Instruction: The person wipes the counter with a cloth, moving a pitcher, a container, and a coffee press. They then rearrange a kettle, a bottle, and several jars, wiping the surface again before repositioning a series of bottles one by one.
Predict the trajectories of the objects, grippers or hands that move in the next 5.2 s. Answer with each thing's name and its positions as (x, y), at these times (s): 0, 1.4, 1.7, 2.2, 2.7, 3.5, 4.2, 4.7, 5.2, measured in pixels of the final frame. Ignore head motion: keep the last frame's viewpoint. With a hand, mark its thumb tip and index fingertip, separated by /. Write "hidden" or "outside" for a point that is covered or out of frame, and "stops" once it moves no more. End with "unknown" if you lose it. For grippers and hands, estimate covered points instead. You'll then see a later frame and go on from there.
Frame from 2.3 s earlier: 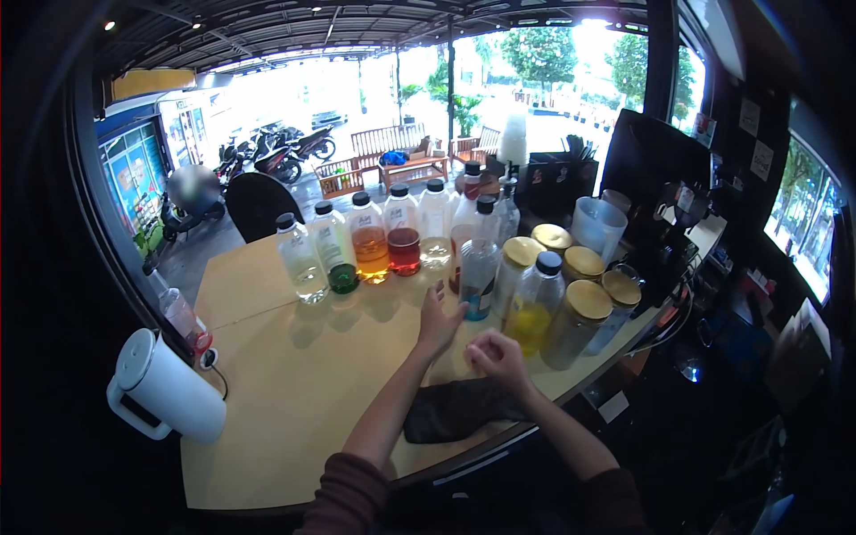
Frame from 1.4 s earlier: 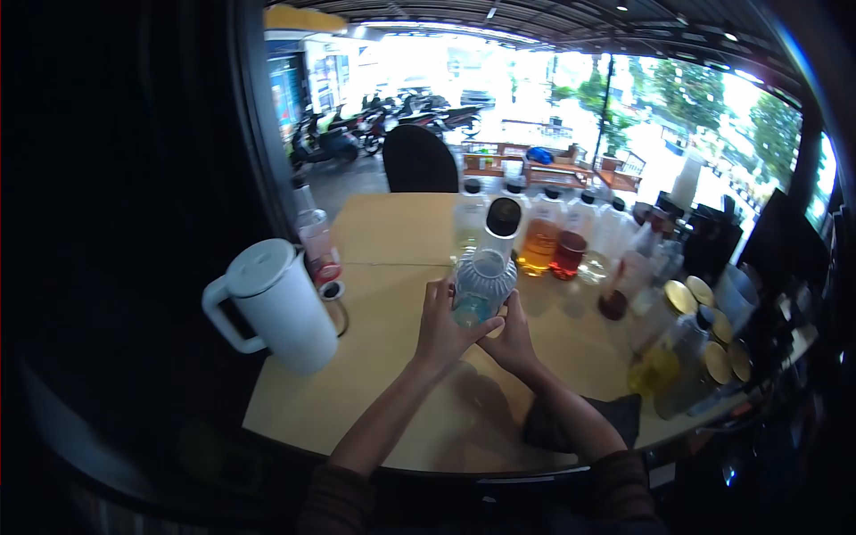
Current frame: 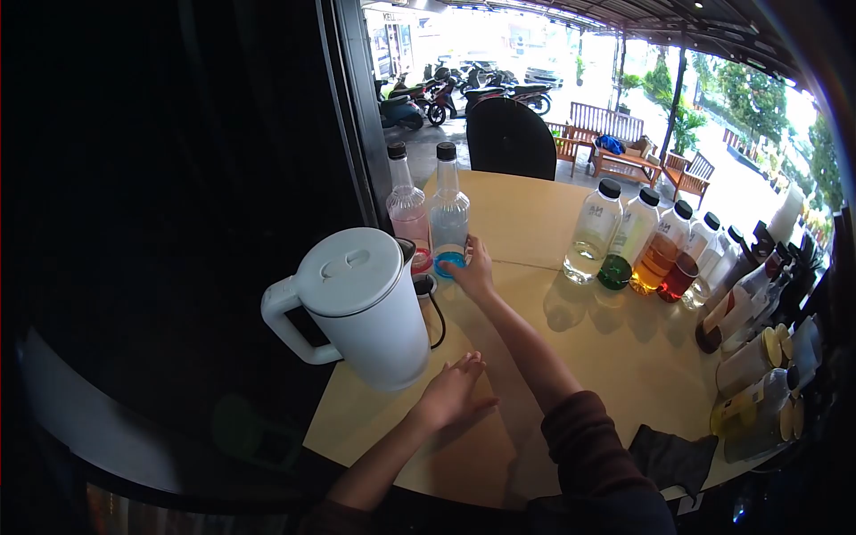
tall red-labelled bottle of brown syrup: (737, 304) (737, 304) (744, 298) (744, 310) (620, 309) (487, 216) stops
left hand: (497, 401)/(479, 360) (721, 352)/(715, 316) (746, 328)/(721, 281) (742, 344)/(732, 304) (624, 371)/(592, 317) (521, 391)/(500, 354) (515, 392)/(499, 355) stops
right hand: (442, 260)/(464, 232) (702, 411)/(702, 406) (712, 447)/(716, 433) (717, 426)/(731, 398) (601, 384)/(627, 322) (479, 261)/(500, 222) (479, 259)/(503, 225) (475, 265)/(501, 232) (478, 282)/(500, 254)

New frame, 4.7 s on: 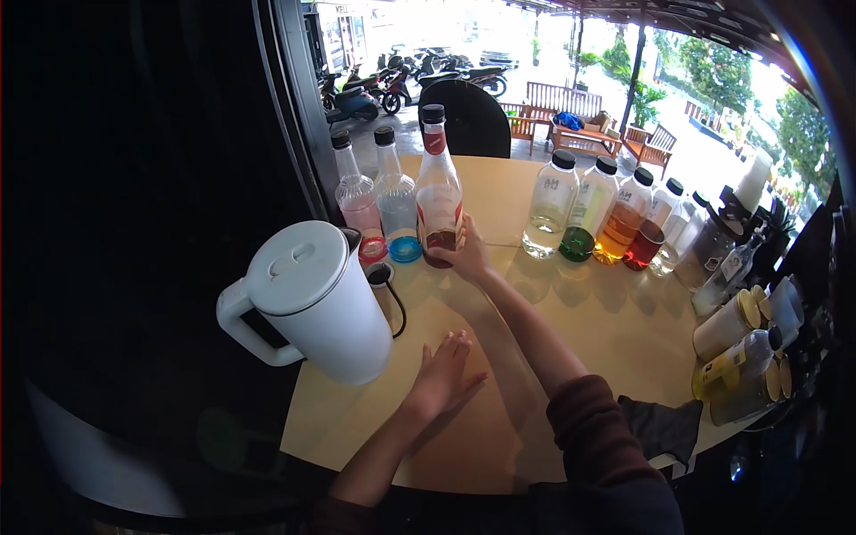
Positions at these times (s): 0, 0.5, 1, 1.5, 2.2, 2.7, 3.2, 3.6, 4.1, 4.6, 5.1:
plastic bottle of yellow syrup: (734, 365) (734, 365) (734, 365) (734, 365) (737, 359) (700, 331) (568, 313) (498, 225) (486, 214) stops
left hand: (484, 374)/(463, 338) (482, 375)/(465, 338) (481, 375)/(464, 339) (584, 366)/(580, 329) (732, 394)/(729, 354) (701, 379)/(694, 331) (574, 371)/(541, 315) (486, 355)/(469, 317) (487, 357)/(469, 317) unknown
right hand: (430, 249)/(454, 213) (436, 265)/(456, 235) (439, 268)/(462, 228) (626, 372)/(627, 369) (722, 443)/(733, 427) (676, 442)/(684, 419) (545, 376)/(567, 315) (488, 267)/(510, 226) (474, 254)/(498, 214) (474, 252)/(501, 212) (495, 267)/(513, 237)

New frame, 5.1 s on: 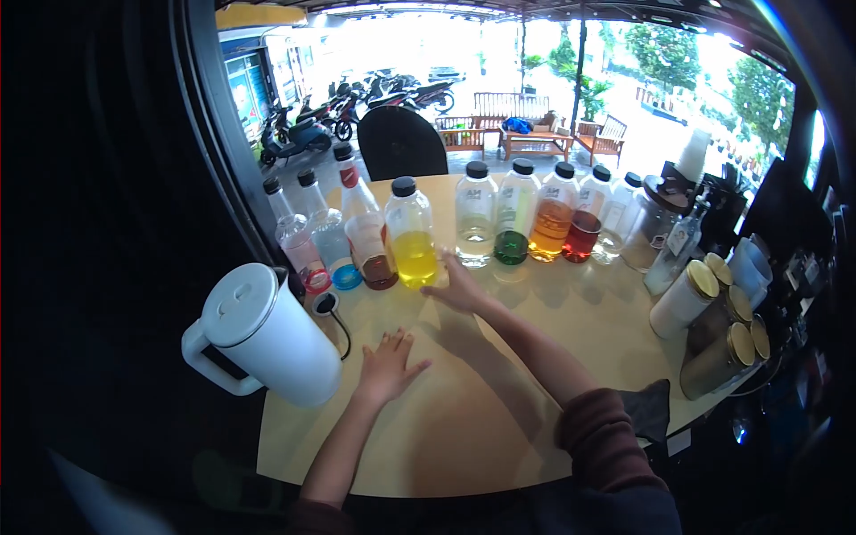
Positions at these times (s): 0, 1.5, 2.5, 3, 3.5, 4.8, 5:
plastic bottle of clear syrup: (476, 215) (386, 322) (343, 322) stops
plastic bottle of green syrup: (515, 213) (490, 229) (372, 283) stops
plastic bottle of orange syrup: (552, 213) (552, 213) (552, 213) (554, 212) (546, 221) (324, 390) (330, 393)
plastic bottle of dark red syrup: (587, 215) (587, 215) (587, 215) (587, 218) (590, 229) (399, 363) (400, 366)
left hand: (429, 358)/(407, 330) (379, 283)/(352, 260) (448, 269)/(431, 231) (577, 211)/(526, 188) (566, 226)/(527, 208) (356, 389)/(297, 369) (364, 390)/(283, 383)
right hand: (426, 282)/(440, 252) (473, 190)/(477, 169) (425, 225)/(420, 194) (585, 185)/(595, 159) (586, 204)/(595, 183) (366, 356)/(383, 316) (374, 365)/(385, 307)

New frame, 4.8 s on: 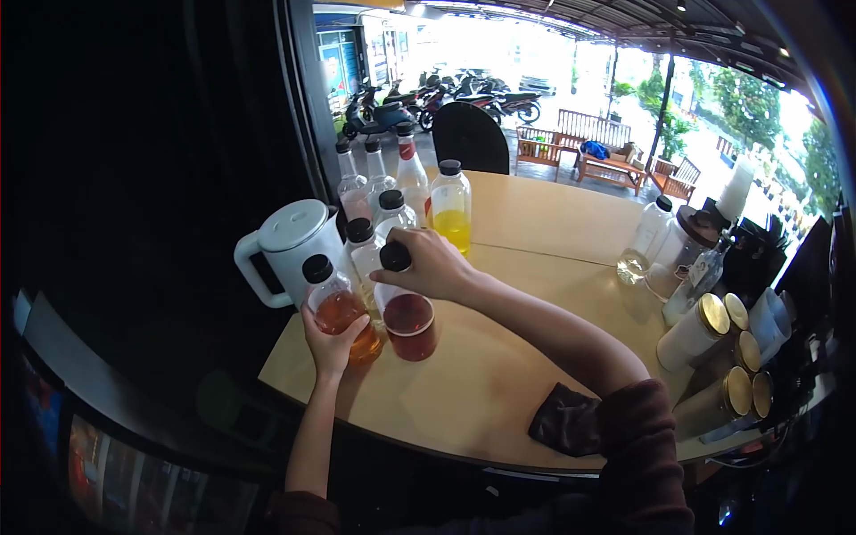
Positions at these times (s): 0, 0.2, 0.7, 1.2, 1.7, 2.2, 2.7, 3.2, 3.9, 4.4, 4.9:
plastic bottle of clear syrup: (645, 241) (645, 241) (645, 241) (645, 238) (635, 233) (511, 300) (365, 352) stops
dark cleaning cloth: (570, 421) (570, 421) (570, 421) (570, 421) (570, 421) (570, 421) (570, 421) (570, 421) (572, 372) (509, 330) (564, 294)
left hand: (364, 314)/(322, 285) (369, 314)/(307, 288) (576, 292)/(575, 268) (667, 245)/(636, 202) (659, 245)/(631, 195) (546, 333)/(489, 252) (395, 363)/(332, 319) (492, 388)/(478, 373) (565, 327)/(560, 304) (496, 324)/(483, 296) (504, 327)/(482, 302)
right hand: (375, 275)/(398, 252) (378, 281)/(402, 245) (588, 248)/(598, 248) (690, 243)/(698, 244) (666, 262)/(687, 232) (510, 362)/(522, 292) (417, 401)/(414, 345) (591, 382)/(592, 352) (632, 395)/(633, 380) (488, 312)/(491, 285) (564, 266)/(579, 254)

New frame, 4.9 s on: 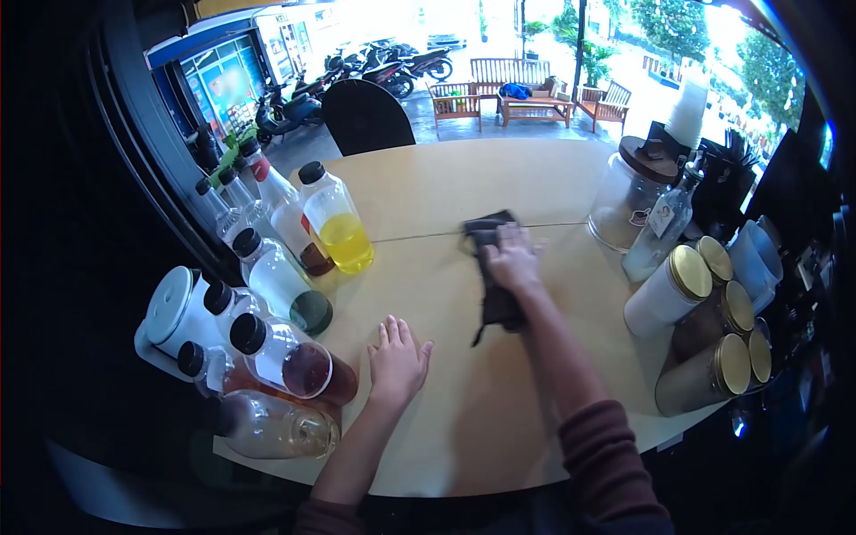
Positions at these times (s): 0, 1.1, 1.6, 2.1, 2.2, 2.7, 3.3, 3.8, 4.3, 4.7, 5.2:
dark cleaning cloth: (500, 270) (529, 354) (562, 278) (549, 381) (569, 326) (460, 363) (432, 342) (457, 337) (549, 274) (572, 363) (418, 328)
left hand: (428, 341)/(396, 317) (429, 334)/(401, 314) (447, 323)/(416, 305) (442, 325)/(412, 309) (445, 342)/(422, 319) (407, 390)/(402, 366) (407, 381)/(405, 362) (415, 356)/(403, 327) (431, 383)/(421, 354) (482, 402)/(475, 372) (394, 455)/(385, 426)
right hand: (488, 243)/(505, 222) (502, 338)/(513, 304) (547, 245)/(562, 227) (532, 363)/(526, 334) (549, 299)/(547, 275) (433, 388)/(409, 374) (406, 359)/(387, 338) (419, 322)/(418, 292) (547, 239)/(566, 225) (550, 340)/(576, 312) (379, 314)/(375, 287)

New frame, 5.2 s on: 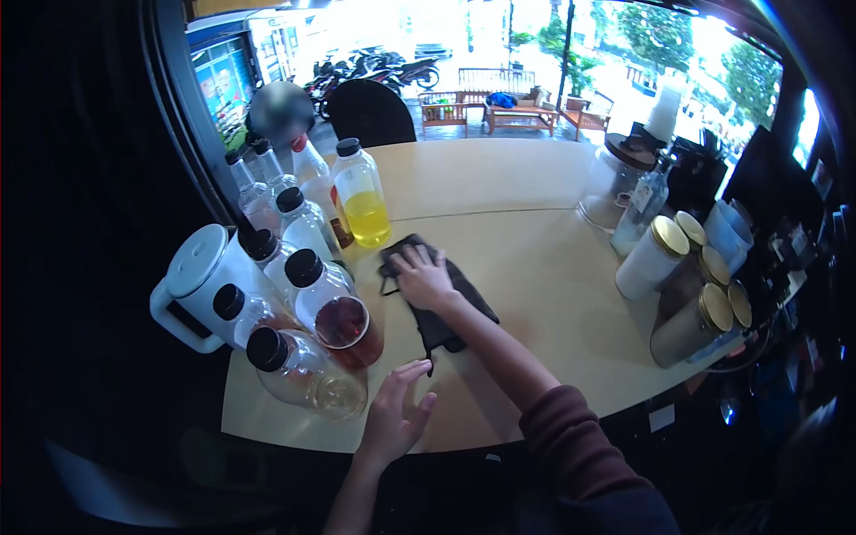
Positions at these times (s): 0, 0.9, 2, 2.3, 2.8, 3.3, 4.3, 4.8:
dark cleaning cloth: (436, 294) (486, 381) (668, 427) (658, 388) (653, 273) (592, 346) stops
left hand: (437, 391)/(428, 362) (502, 401)/(503, 377) (719, 396)/(712, 395) (727, 358)/(716, 352) (672, 288)/(679, 265) (597, 338)/(600, 311) (324, 410)/(251, 388) (358, 410)/(274, 377)
right hand: (401, 280)/(397, 256) (484, 370)/(491, 338) (721, 422)/(725, 402) (708, 415)/(718, 387) (723, 298)/(729, 281) (647, 338)/(648, 318) (390, 379)/(382, 350) (383, 419)/(368, 366)

